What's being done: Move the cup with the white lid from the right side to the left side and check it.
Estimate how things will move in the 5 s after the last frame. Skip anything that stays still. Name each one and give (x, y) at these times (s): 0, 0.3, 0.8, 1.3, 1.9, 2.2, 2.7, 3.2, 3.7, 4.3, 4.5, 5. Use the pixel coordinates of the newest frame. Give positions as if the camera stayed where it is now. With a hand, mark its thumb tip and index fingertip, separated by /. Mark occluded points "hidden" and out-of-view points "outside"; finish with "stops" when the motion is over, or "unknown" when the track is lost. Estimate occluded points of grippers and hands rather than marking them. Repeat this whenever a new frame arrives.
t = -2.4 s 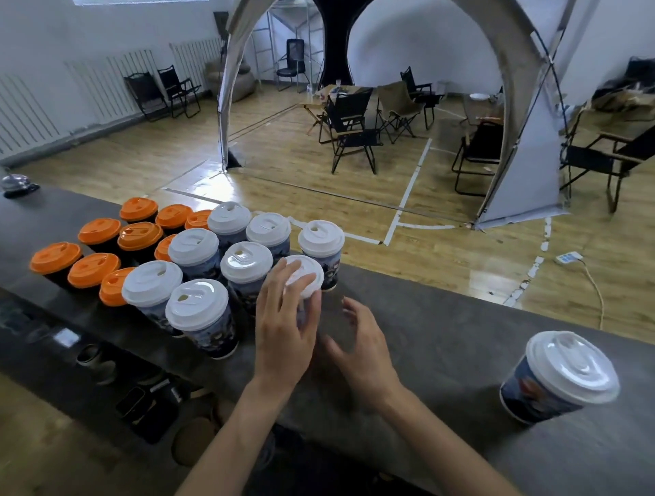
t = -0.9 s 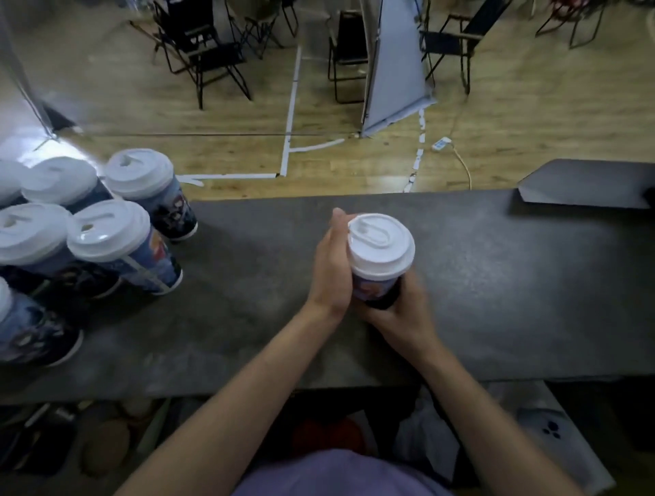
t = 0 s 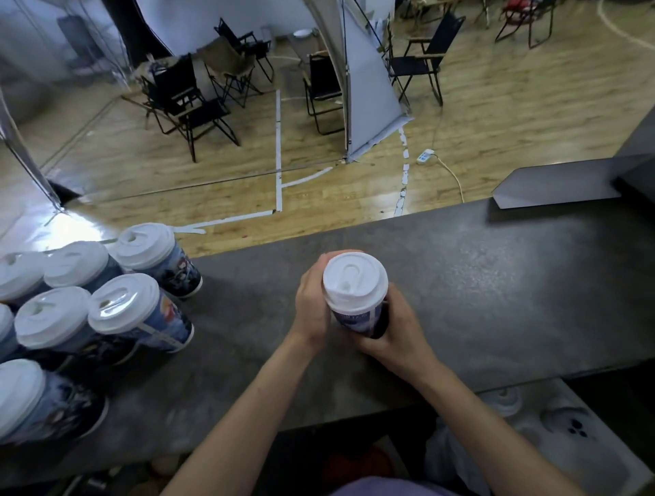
left hand: (330, 261)/(359, 264) (333, 251)/(365, 266) (322, 266)/(347, 267) (328, 256)/(360, 263) (334, 262)/(359, 261) (331, 258)/(356, 264) (320, 260)/(356, 268) (320, 256)/(349, 266) (326, 257)/(353, 267) (327, 248)/(359, 263) (323, 259)/(351, 262) (338, 249)/(365, 254)

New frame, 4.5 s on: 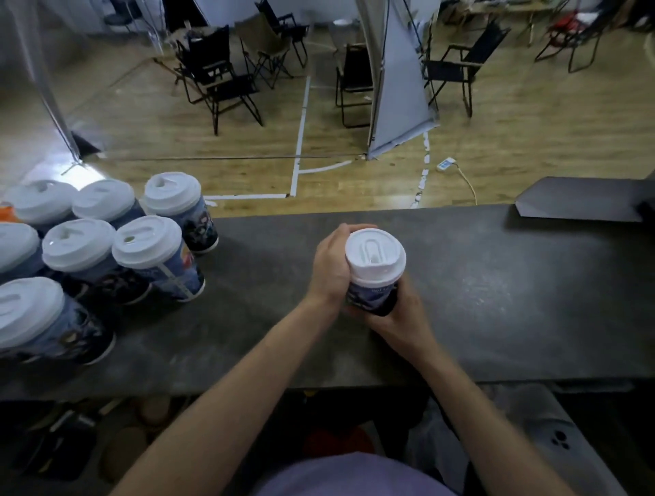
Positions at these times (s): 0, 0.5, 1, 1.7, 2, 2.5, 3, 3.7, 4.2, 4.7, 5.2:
blue printed paper cup with white lid: (375, 270) (377, 270) (365, 131) outside outside outside outside outside outside outside outside
left hand: (344, 231)/(370, 240) (361, 222)/(386, 233) (377, 80)/(366, 58) outside outside outside outside outside outside outside outside
right hand: (348, 308)/(374, 261) (355, 309)/(373, 266) (356, 148)/(353, 159) outside/(302, 31) outside outside unknown

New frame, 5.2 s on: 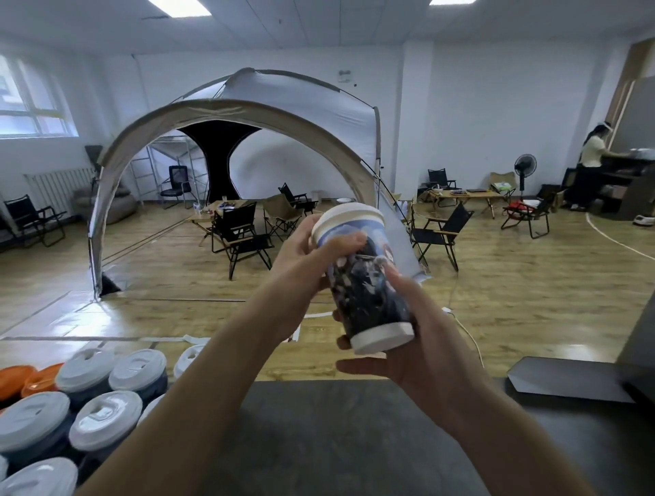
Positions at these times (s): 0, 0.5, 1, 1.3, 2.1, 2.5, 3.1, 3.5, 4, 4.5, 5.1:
blue printed paper cup with white lid: (364, 278) (372, 275) (366, 282) (365, 279) (351, 305) (373, 335) (437, 339) (469, 344) (441, 425) outside outside
left hand: (366, 243)/(355, 228) (357, 224)/(359, 225) (350, 209)/(362, 235) (361, 246)/(353, 227) (355, 252)/(351, 250) (375, 281)/(364, 273) (361, 344)/(407, 337) (414, 365)/(451, 357) (427, 351)/(416, 363) outside outside
right hand: (383, 266)/(339, 286) (388, 260)/(338, 288) (363, 290)/(349, 300) (388, 268)/(329, 296) (349, 323)/(337, 317) (379, 370)/(369, 343) (434, 324)/(483, 298) (456, 322)/(494, 298) outside/(443, 430) outside outside

